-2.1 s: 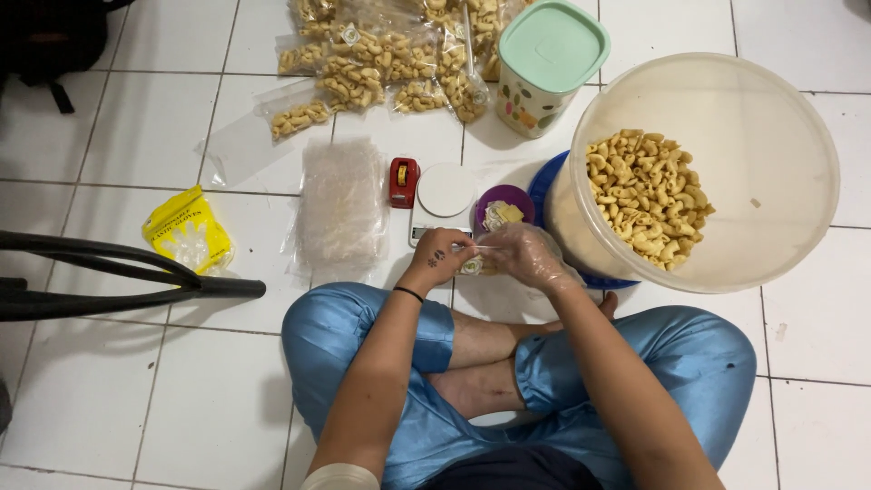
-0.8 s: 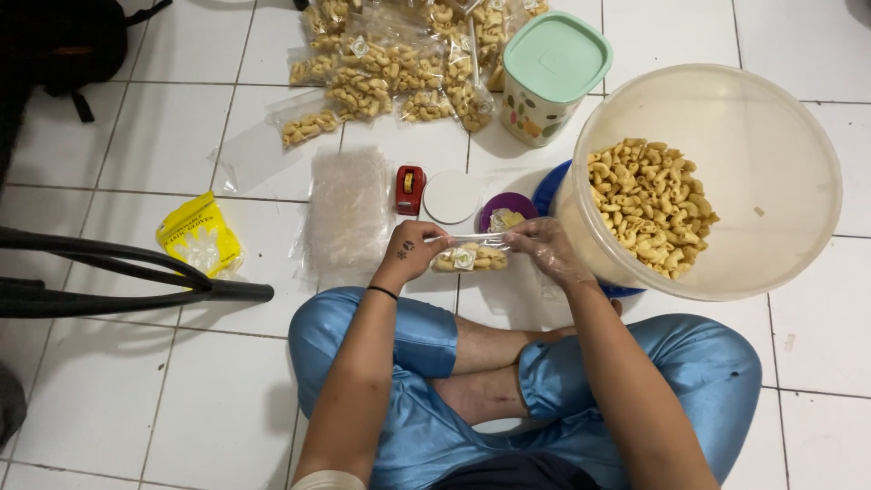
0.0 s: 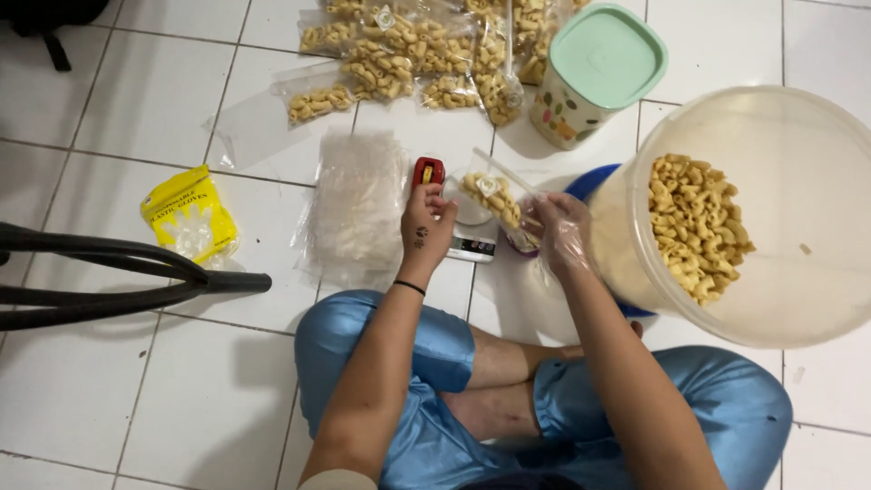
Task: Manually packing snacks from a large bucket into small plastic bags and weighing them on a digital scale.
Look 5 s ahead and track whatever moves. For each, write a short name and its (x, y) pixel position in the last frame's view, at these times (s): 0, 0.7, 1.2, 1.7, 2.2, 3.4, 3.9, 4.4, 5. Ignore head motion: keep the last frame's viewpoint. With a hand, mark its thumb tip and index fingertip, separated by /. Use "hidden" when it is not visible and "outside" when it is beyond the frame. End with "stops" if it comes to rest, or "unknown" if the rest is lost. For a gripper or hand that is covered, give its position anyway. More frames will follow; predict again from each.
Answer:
sealed snack bag with label: (495, 195) (449, 47) stops
small clear plastic bag: hidden hidden hidden (349, 210) (348, 221) (348, 228) (406, 202) (487, 224) (480, 229)
left hand: (455, 204)/(441, 190) (454, 196)/(448, 190) (403, 188)/(401, 184) (338, 229)/(326, 219) (327, 226)/(329, 223) (339, 214)/(334, 234) (407, 211)/(389, 206) (485, 237)/(480, 244) (505, 253)/(501, 263)
right hand: (537, 194)/(539, 197) (482, 132)/(485, 132) (386, 231)/(388, 210) (363, 228)/(365, 229) (357, 225)/(355, 219) (351, 240)/(346, 222) (410, 209)/(412, 194) (524, 247)/(530, 220) (506, 260)/(499, 252)

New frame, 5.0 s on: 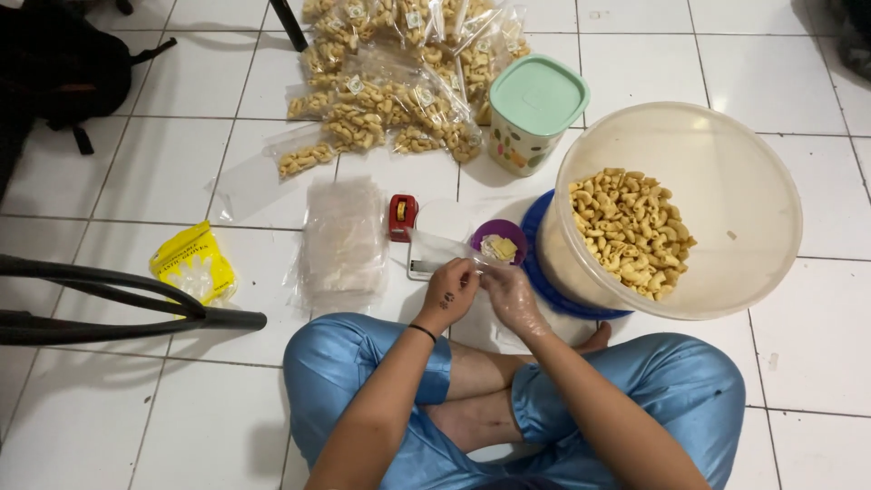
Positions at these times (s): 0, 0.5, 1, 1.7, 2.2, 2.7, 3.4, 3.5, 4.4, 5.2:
small clear plastic bag: (452, 253) (454, 261) (462, 261) (460, 268) (467, 272) (470, 272) (461, 271) (460, 271) (464, 262) (471, 261)
left hand: (474, 273)/(472, 282) (488, 290)/(483, 301) (448, 240)/(445, 250) (447, 242)/(450, 248) (441, 238)/(453, 253) (459, 248)/(459, 260) (464, 248)/(459, 266) (464, 247)/(457, 264) (445, 233)/(460, 238) (447, 248)/(454, 254)
right hand: (479, 280)/(472, 274) (494, 258)/(485, 278) (482, 253)/(472, 249) (469, 289)/(460, 278) (471, 281)/(468, 254) (478, 279)/(477, 255) (473, 266)/(458, 263) (492, 263)/(466, 266) (472, 276)/(460, 255) (510, 278)/(486, 268)

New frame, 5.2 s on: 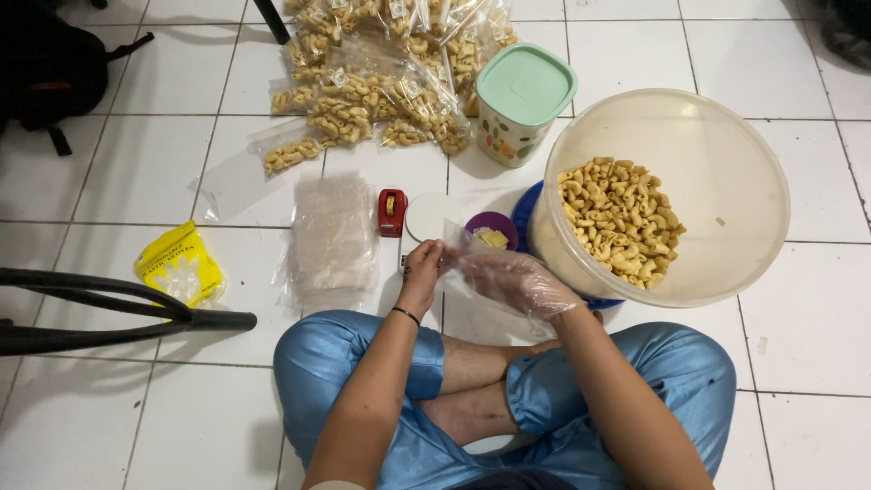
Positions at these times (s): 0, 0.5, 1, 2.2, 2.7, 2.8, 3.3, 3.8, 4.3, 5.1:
small clear plastic bag: (463, 255) (486, 264) (485, 259) (502, 251) (500, 245) (500, 244) (494, 243) (494, 245) (501, 250) (506, 244)
handful of yellow snacks: hidden hidden hidden hidden (591, 192) (596, 193) (610, 206) (583, 206) (521, 223) (529, 217)
left hand: (438, 242)/(446, 248) (450, 247)/(455, 252) (452, 250)/(457, 250) (468, 252)/(467, 249) (464, 254)/(463, 253) (464, 255)/(462, 253) (459, 256)/(459, 254) (461, 254)/(459, 252) (473, 238)/(484, 247) (473, 236)/(495, 251)
right hand: (503, 270)/(478, 261) (500, 275)/(496, 268) (505, 269)/(486, 243) (577, 245)/(591, 210) (573, 223)/(589, 206) (575, 217)/(589, 201) (593, 232)/(599, 211) (579, 233)/(564, 198) (531, 258)/(526, 229) (552, 243)/(528, 214)

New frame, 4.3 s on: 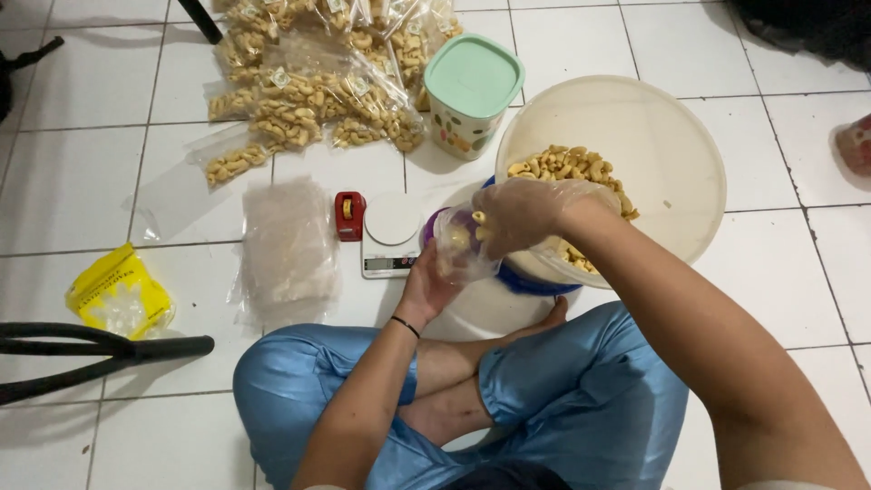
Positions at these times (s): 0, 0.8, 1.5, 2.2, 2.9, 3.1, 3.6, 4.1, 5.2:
small clear plastic bag: (464, 246) (469, 239) (470, 243) (468, 240) (399, 206) (364, 199) (340, 210) (340, 209) (358, 198)
handful of yellow snacks: (482, 222) (489, 216) (487, 225) (459, 251) (397, 230) (361, 223) (339, 232) (341, 231) (353, 222)
left hand: (435, 236)/(447, 244) (435, 234)/(459, 247) (438, 242)/(451, 246) (438, 243)/(451, 246) (374, 222)/(395, 216) (331, 209)/(361, 205) (317, 220)/(343, 219) (319, 222)/(344, 217) (328, 213)/(351, 211)
right hand: (494, 257)/(487, 226) (514, 242)/(489, 213) (513, 247)/(480, 203) (499, 234)/(469, 203) (485, 276)/(487, 265) (513, 319)/(514, 307) (525, 303)/(526, 298) (507, 299)/(513, 296) (388, 307)/(389, 302)

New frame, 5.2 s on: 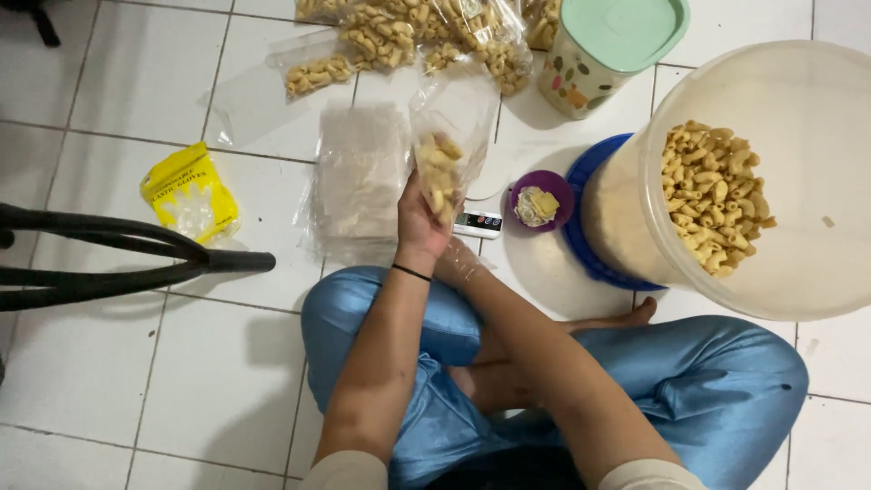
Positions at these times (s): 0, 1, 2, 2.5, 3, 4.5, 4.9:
small clear plastic bag: (449, 147) (473, 164) (564, 198) (556, 197) (561, 194) (556, 205) (566, 200)
handful of yellow snacks: (440, 173) (458, 187) (543, 212) (538, 209) (544, 207) (542, 215) hidden
handful of yellow snacks: hidden hidden hidden hidden hidden (630, 166) (573, 197)
left hand: (415, 158)/(438, 160) (436, 172)/(453, 171) (531, 188)/(539, 191) (519, 190)/(532, 186) (529, 187)/(541, 183) (527, 200)/(532, 202) (534, 197)/(536, 203)
right hand: (445, 263)/(447, 259) (465, 270)/(469, 268) (652, 206)/(662, 190) (672, 198)/(684, 150) (618, 223)/(622, 188) (637, 193)/(613, 144) (653, 202)/(615, 147)

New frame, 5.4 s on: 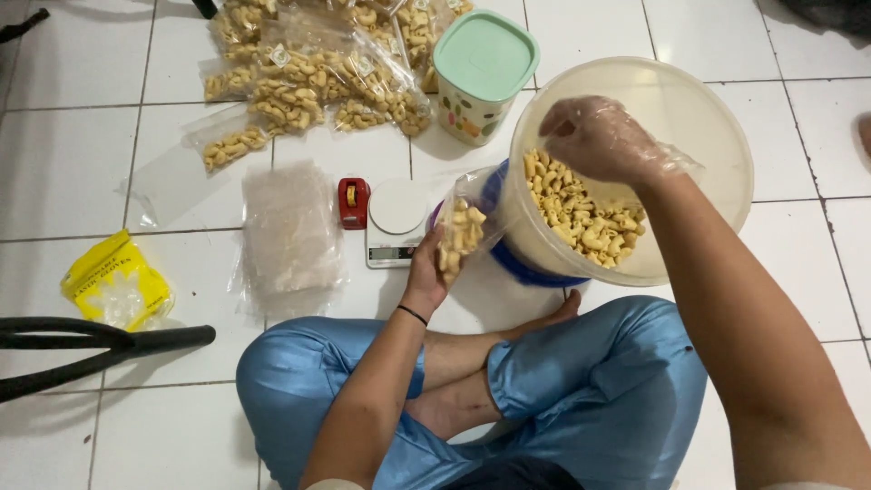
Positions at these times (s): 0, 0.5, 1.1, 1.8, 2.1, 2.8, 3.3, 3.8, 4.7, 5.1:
small clear plastic bag: (470, 222) (477, 222) (474, 224) (468, 228) (472, 229) (469, 232) (470, 230) (476, 229) (400, 184) (412, 185)
handful of yellow snacks: hidden hidden hidden hidden hidden (534, 163) (493, 175) (484, 216) (400, 184) (407, 186)
left hand: (439, 225)/(448, 225) (449, 220)/(458, 214) (444, 221)/(456, 216) (439, 225)/(449, 219) (443, 226)/(453, 218) (442, 231)/(450, 226) (440, 231)/(451, 228) (443, 230)/(454, 228) (371, 201)/(395, 194) (379, 204)/(399, 195)
right hand: (549, 153)/(543, 139) (543, 236)/(551, 175) (554, 199)/(552, 191) (549, 232)/(536, 217) (538, 215)/(545, 205) (537, 186)/(510, 163) (496, 198)/(479, 170) (507, 222)/(472, 183) (456, 264)/(451, 253) (460, 254)/(463, 256)

